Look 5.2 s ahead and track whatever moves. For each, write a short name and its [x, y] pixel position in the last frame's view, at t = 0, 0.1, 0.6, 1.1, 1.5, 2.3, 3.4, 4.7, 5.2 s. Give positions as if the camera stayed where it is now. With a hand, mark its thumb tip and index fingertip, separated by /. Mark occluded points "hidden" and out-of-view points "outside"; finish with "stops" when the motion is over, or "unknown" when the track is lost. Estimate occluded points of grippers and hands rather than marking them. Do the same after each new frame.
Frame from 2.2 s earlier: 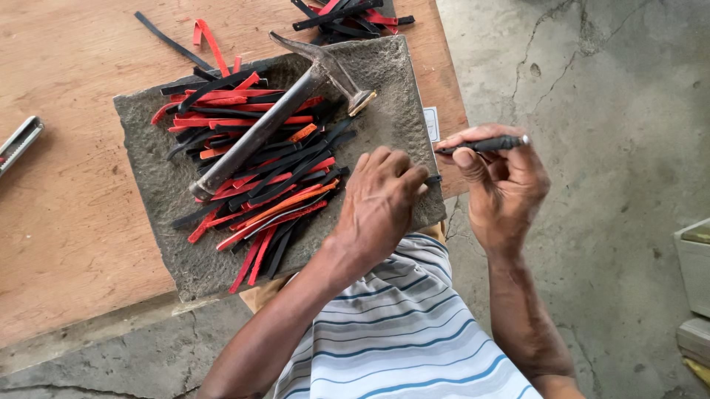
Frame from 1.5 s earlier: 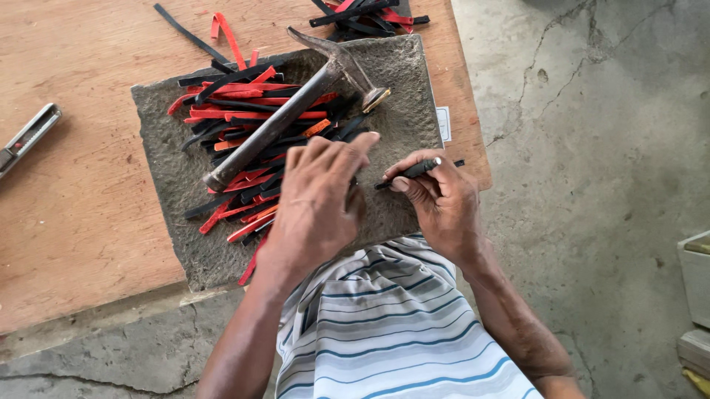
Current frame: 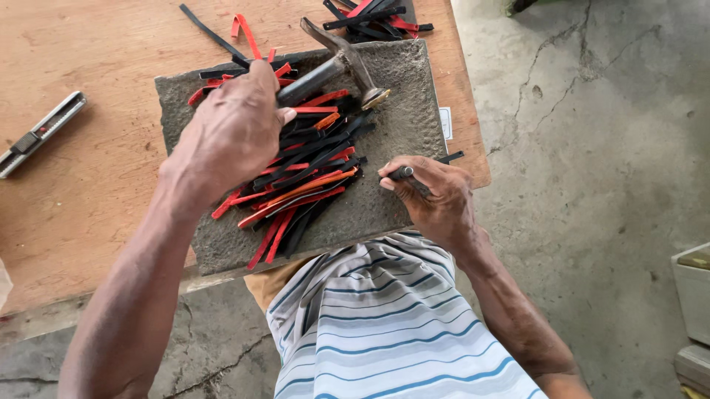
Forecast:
metal hammer: [291, 95] [280, 88] [306, 129] [312, 143] [302, 104] stops
black hole punch tool: [399, 174] [397, 173] [397, 169] [399, 170] [400, 167] [415, 175] [452, 160] [485, 172] [503, 175]
black strap strip: [427, 167] [429, 166] [431, 161] [429, 163] [427, 165] hidden [404, 180] [397, 178] [427, 147]
left hand: [285, 117]/[256, 117] [295, 107]/[262, 69] [266, 158]/[309, 92] [293, 147]/[298, 82] [305, 117]/[298, 81] [379, 195]/[375, 139] [413, 197]/[394, 145] [411, 183]/[396, 139] [406, 159]/[411, 146]
right hand: [383, 183]/[385, 170] [385, 181]/[385, 165] [384, 180]/[387, 169] [387, 179]/[388, 169] [387, 182]/[388, 164] [391, 180]/[407, 172] [431, 164]/[445, 156] [463, 175]/[477, 158] [492, 178]/[500, 162]

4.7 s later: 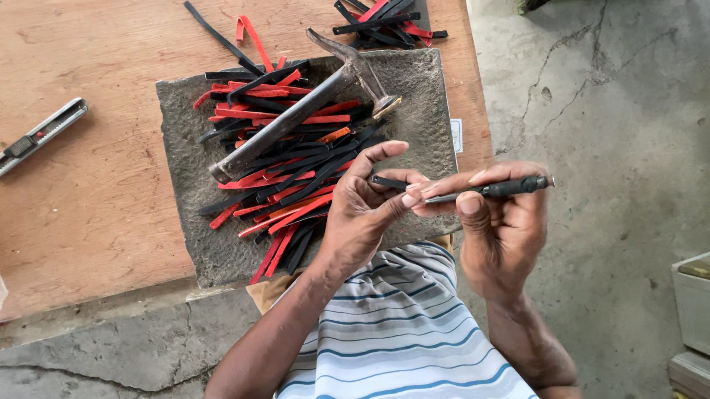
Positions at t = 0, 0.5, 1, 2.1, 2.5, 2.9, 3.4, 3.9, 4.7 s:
black hole punch tool: [494, 191] [512, 193] [462, 176] [479, 179] [436, 182] [427, 179] [422, 183] [415, 179] [410, 178]
black strap strip: [399, 185] [432, 156] [359, 23] stops
black strap strip: hidden hidden hidden [423, 187] [408, 190] [426, 180] [426, 181] [424, 178] [425, 174]
left hand: [414, 195]/[401, 147] [411, 171]/[416, 158] [350, 175]/[351, 170] [415, 198]/[426, 136] [381, 206]/[395, 144] [354, 199]/[358, 148] [351, 203]/[353, 155] [307, 131]/[288, 100] [299, 110]/[287, 88]
right hand: [471, 194]/[485, 175] [500, 196]/[508, 178] [441, 181]/[451, 171] [458, 181]/[466, 169] [417, 188]/[423, 178] [408, 187]/[412, 178] [400, 190]/[409, 183] [394, 187]/[404, 180] [393, 186]/[397, 174]

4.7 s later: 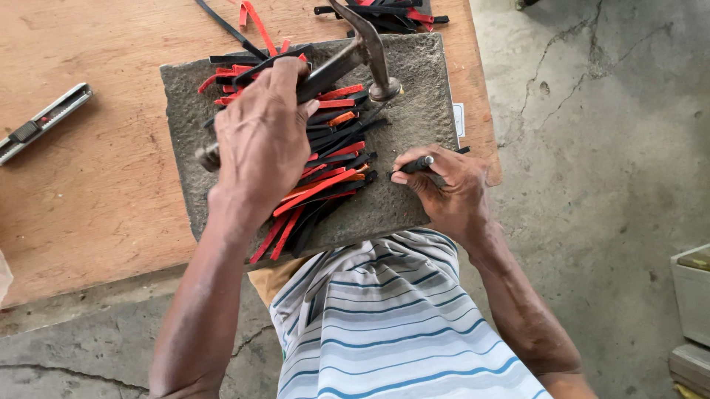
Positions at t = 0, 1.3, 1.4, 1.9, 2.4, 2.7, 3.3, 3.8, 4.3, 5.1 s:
metal hammer: [302, 91] [357, 142] [335, 162] [326, 112] [288, 109] [275, 119] stops
black hole punch tool: [414, 166] [408, 164] [403, 170] [402, 162] [409, 168] [437, 164] [432, 156] [516, 145] [527, 141] [427, 164]
black strap strip: [428, 163] hidden hidden hidden [427, 166] [405, 173] [398, 174] [412, 191] [421, 172] [403, 175]
left hand: [306, 99]/[294, 78] [333, 168]/[369, 107] [320, 166]/[395, 115] [327, 125]/[410, 44] [304, 116]/[300, 76] [391, 199]/[386, 169] [400, 183]/[401, 178] [412, 182]/[410, 178] [415, 183]/[428, 148] [384, 180]/[394, 126]
right hand: [397, 175]/[401, 163] [394, 175]/[393, 164] [388, 176]/[389, 168] [389, 175]/[392, 167] [391, 181]/[393, 167] [412, 180]/[417, 163] [405, 161]/[419, 153] [489, 151]/[489, 141] [502, 143]/[511, 132] [406, 173]/[410, 162]

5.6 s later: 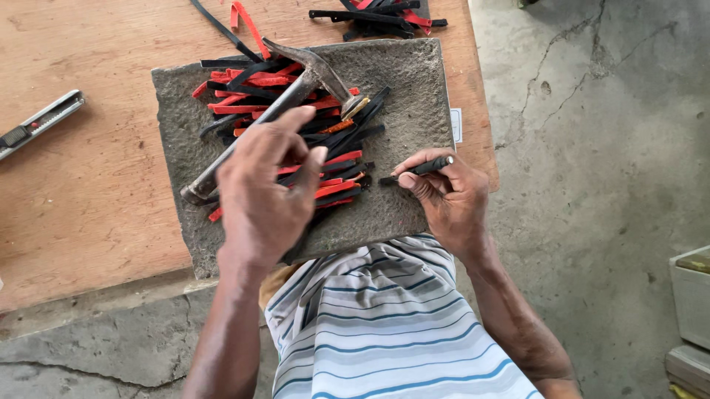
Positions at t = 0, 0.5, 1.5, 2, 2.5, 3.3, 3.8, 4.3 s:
metal hammer: [266, 122] [266, 122] [264, 115] [307, 166] [280, 134] [270, 106] stops
black hole punch tool: [425, 167] [420, 170] [398, 166] [394, 167] [395, 166] [428, 156] [426, 172] [422, 160]
left hand: [319, 153]/[309, 108] [274, 142]/[282, 125] [278, 125]/[250, 123] [315, 167]/[342, 113] [285, 148]/[323, 89] [326, 141]/[320, 108] [404, 181]/[399, 181] [408, 181]/[412, 169]
right hand: [401, 177]/[407, 167] [397, 178]/[401, 170] [380, 177]/[388, 163] [379, 177]/[381, 164] [381, 178]/[385, 167] [403, 170]/[407, 155] [396, 179]/[412, 165] [404, 167]/[407, 157]

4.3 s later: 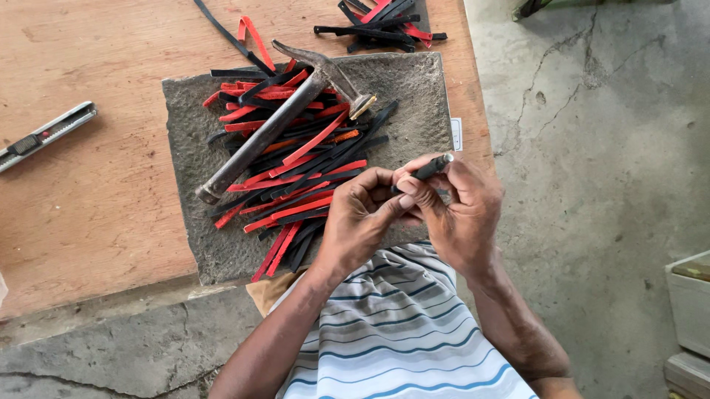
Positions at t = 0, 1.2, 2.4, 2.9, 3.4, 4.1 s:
metal hammer: [278, 122] [332, 145] [293, 127] stops
black hole punch tool: [425, 172] [408, 169] [431, 181] [493, 171] [466, 167] [476, 162]
black strap strip: [399, 193] hidden [403, 190] [425, 193] [416, 137] [400, 45]
left hand: [411, 192]/[414, 180] [315, 165]/[356, 110] [408, 192]/[406, 186] [418, 196]/[415, 186] [396, 87]/[388, 55] [355, 160]/[355, 155]
right hand: [407, 179]/[411, 169] [392, 179]/[398, 168] [406, 185]/[423, 177] [473, 180]/[482, 166] [448, 169]/[455, 164] [459, 165]/[464, 158]

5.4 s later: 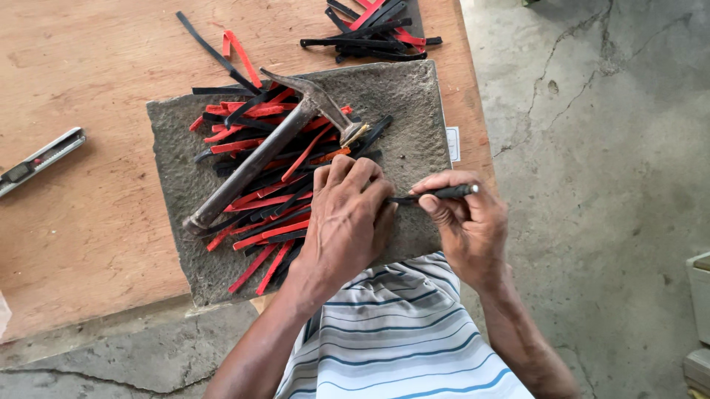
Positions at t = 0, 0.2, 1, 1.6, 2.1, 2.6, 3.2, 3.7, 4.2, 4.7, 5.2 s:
metal hammer: [266, 152] [266, 152] [266, 152] [266, 152] [250, 154] [246, 141] [290, 188] [279, 188] [258, 141] [264, 143] [264, 143]
black hole punch tool: [444, 193] [433, 192] [423, 192] [418, 191] [412, 193] [400, 188] [397, 187] [394, 187] [414, 180] [416, 191] [455, 179]
black strap strip: [402, 201] [397, 198] [403, 197] [399, 200] [395, 202] hidden hidden [419, 189] [399, 193] [407, 227] [405, 234]
left hand: [392, 209]/[390, 194] [383, 207]/[381, 195] [353, 208]/[353, 190] [248, 172]/[224, 156] [258, 175]/[234, 157] [254, 151]/[231, 135] [291, 196]/[302, 139] [276, 182]/[285, 119] [281, 149]/[270, 115] [388, 206]/[382, 190] [392, 212]/[381, 185]
right hand: [424, 198]/[430, 186] [413, 197]/[420, 188] [402, 198]/[408, 188] [395, 198]/[401, 188] [391, 198]/[395, 195] [380, 197]/[385, 188] [385, 197]/[385, 189] [381, 197]/[382, 189] [388, 190]/[393, 181] [391, 199]/[393, 188] [432, 188]/[432, 172]

